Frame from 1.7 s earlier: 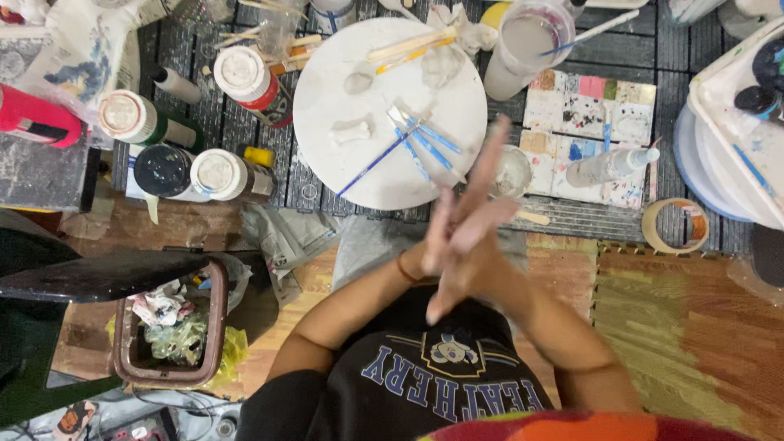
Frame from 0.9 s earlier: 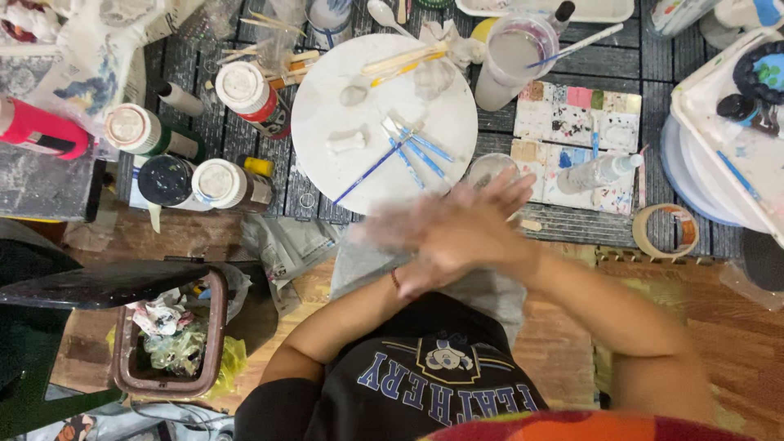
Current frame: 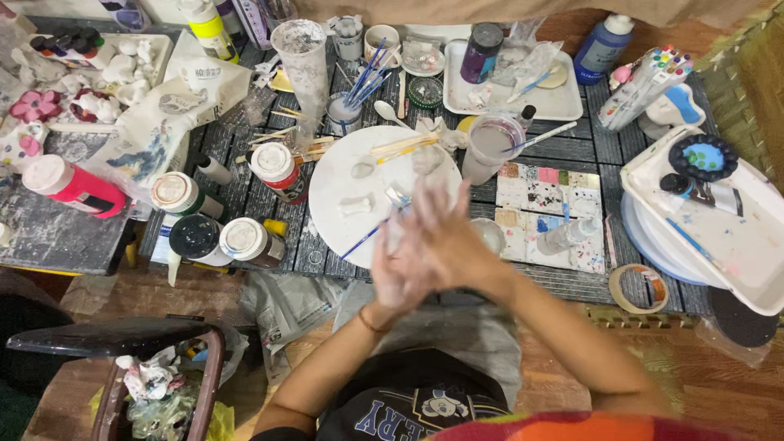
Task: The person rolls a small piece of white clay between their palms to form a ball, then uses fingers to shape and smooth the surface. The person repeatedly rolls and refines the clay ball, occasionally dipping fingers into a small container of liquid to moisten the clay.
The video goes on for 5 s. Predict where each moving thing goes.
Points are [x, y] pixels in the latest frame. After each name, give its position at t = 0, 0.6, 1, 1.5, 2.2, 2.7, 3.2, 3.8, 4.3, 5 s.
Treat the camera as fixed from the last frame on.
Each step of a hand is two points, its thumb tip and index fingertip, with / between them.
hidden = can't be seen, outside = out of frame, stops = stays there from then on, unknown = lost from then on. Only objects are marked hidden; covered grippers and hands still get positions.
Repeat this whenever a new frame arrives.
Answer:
small white clay ball: hidden hidden [445, 282] [445, 302] [478, 320] [482, 322] [523, 316] [544, 315] [548, 297] [522, 279]
left hand: [382, 235]/[421, 194] [433, 253]/[440, 204] [432, 232]/[470, 213] [411, 244]/[460, 207] [470, 316]/[487, 308] [469, 326]/[492, 298] [472, 313]/[476, 303] [474, 301]/[480, 292] [491, 261]/[489, 245] [488, 240]/[488, 228]
right hand: [395, 284]/[392, 209] [418, 265]/[453, 215] [501, 261]/[496, 208] [439, 323]/[452, 294] [464, 334]/[478, 302] [471, 336]/[480, 308] [502, 335]/[518, 299] [530, 330]/[541, 301] [533, 302]/[542, 284] [505, 288]/[519, 267]

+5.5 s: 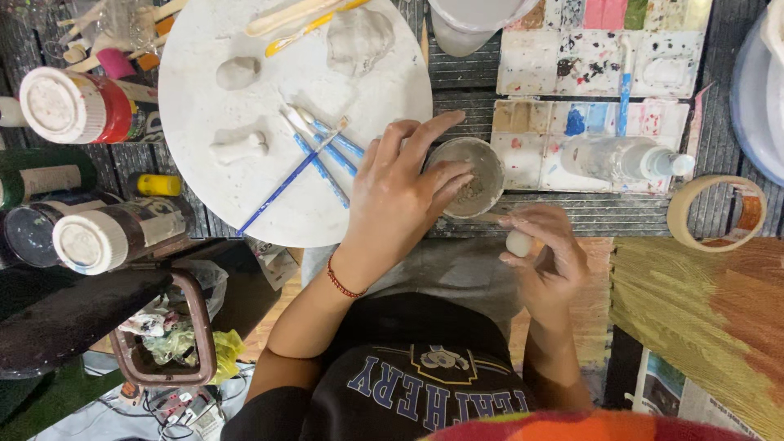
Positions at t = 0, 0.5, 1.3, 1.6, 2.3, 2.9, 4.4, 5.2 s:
small white clay ball: [518, 244] [519, 239] [502, 243] [479, 252] [465, 262] [454, 257] hidden hidden
left hand: [464, 187]/[462, 168] [461, 186]/[443, 173] [467, 197]/[500, 168] [477, 191]/[550, 176] [460, 217]/[523, 187] [458, 209]/[511, 180] [417, 254]/[478, 158] [401, 239]/[478, 120]
right hand: [494, 253]/[517, 223] [492, 249]/[518, 220] [478, 250]/[512, 231] [463, 261]/[486, 239] [452, 269]/[470, 251] [458, 271]/[474, 263] [427, 309]/[457, 220] [433, 257]/[448, 179]

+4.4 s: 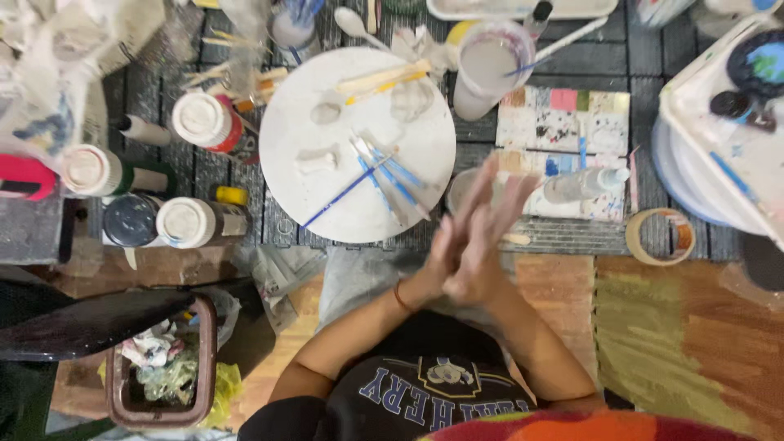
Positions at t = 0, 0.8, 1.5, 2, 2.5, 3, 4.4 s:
left hand: [451, 220]/[488, 167] [446, 196]/[489, 134] [436, 180]/[473, 113] [461, 188]/[495, 124] [446, 194]/[485, 150] [437, 197]/[469, 171] [470, 229]/[511, 238]
right hand: [452, 287]/[475, 208] [462, 226]/[476, 157] [434, 313]/[441, 230] [436, 251]/[452, 198] [442, 229]/[472, 156] [451, 245]/[473, 165] [474, 273]/[496, 249]

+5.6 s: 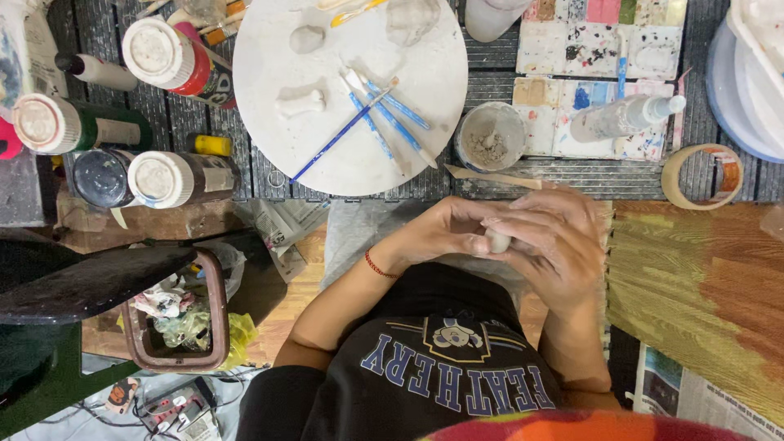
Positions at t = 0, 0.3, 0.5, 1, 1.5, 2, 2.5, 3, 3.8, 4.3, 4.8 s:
small white clay ball: [497, 240] [495, 240] [495, 236] [498, 247] [501, 243] [491, 249] [487, 254] [474, 232] [477, 222] [463, 211] [491, 216]
left hand: [484, 246]/[516, 226] [485, 253]/[506, 226] [491, 261]/[503, 225] [493, 270]/[501, 235] [492, 265]/[506, 229] [484, 261]/[506, 235] [473, 256]/[507, 244] [443, 164]/[521, 165] [435, 192]/[482, 136] [449, 158]/[503, 140] [472, 196]/[516, 175]
right hand: [481, 252]/[499, 220] [481, 250]/[497, 225] [487, 247]/[497, 228] [484, 258]/[499, 232] [488, 245]/[503, 225] [480, 262]/[492, 237] [478, 268]/[491, 240] [473, 255]/[477, 211] [461, 246]/[455, 137] [529, 237]/[497, 155] [480, 219]/[496, 200]

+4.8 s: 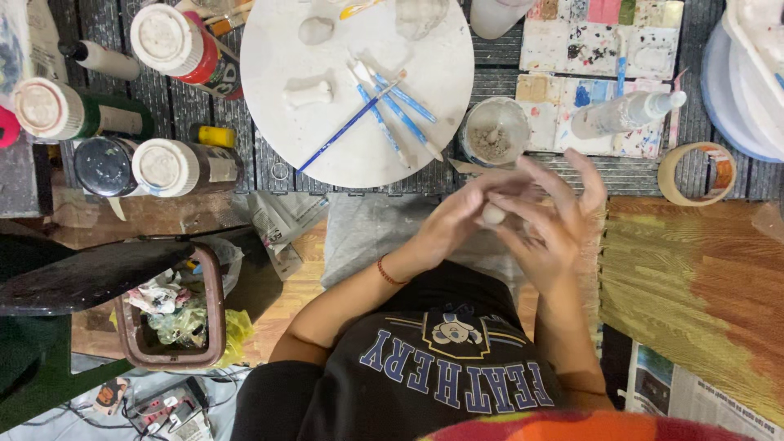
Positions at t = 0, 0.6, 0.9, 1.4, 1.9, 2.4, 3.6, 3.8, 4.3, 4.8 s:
small white clay ball: [492, 214] [511, 226] [511, 235] [484, 227] [445, 182] [425, 175] [414, 179] [416, 176] [400, 172] [368, 174]
left hand: [475, 194]/[516, 175] [489, 227]/[516, 197] [499, 238]/[522, 228] [481, 243]/[492, 215] [426, 181]/[444, 123] [413, 183]/[423, 93] [406, 188]/[398, 97] [408, 190]/[403, 98] [397, 184]/[375, 102] [368, 194]/[359, 150]
right hand: [482, 218]/[497, 199] [503, 229]/[518, 211] [494, 249]/[520, 217] [481, 239]/[490, 216] [430, 204]/[440, 175] [411, 190]/[424, 160] [403, 196]/[408, 174] [406, 192]/[409, 166] [405, 198]/[419, 155] [425, 178]/[427, 150]

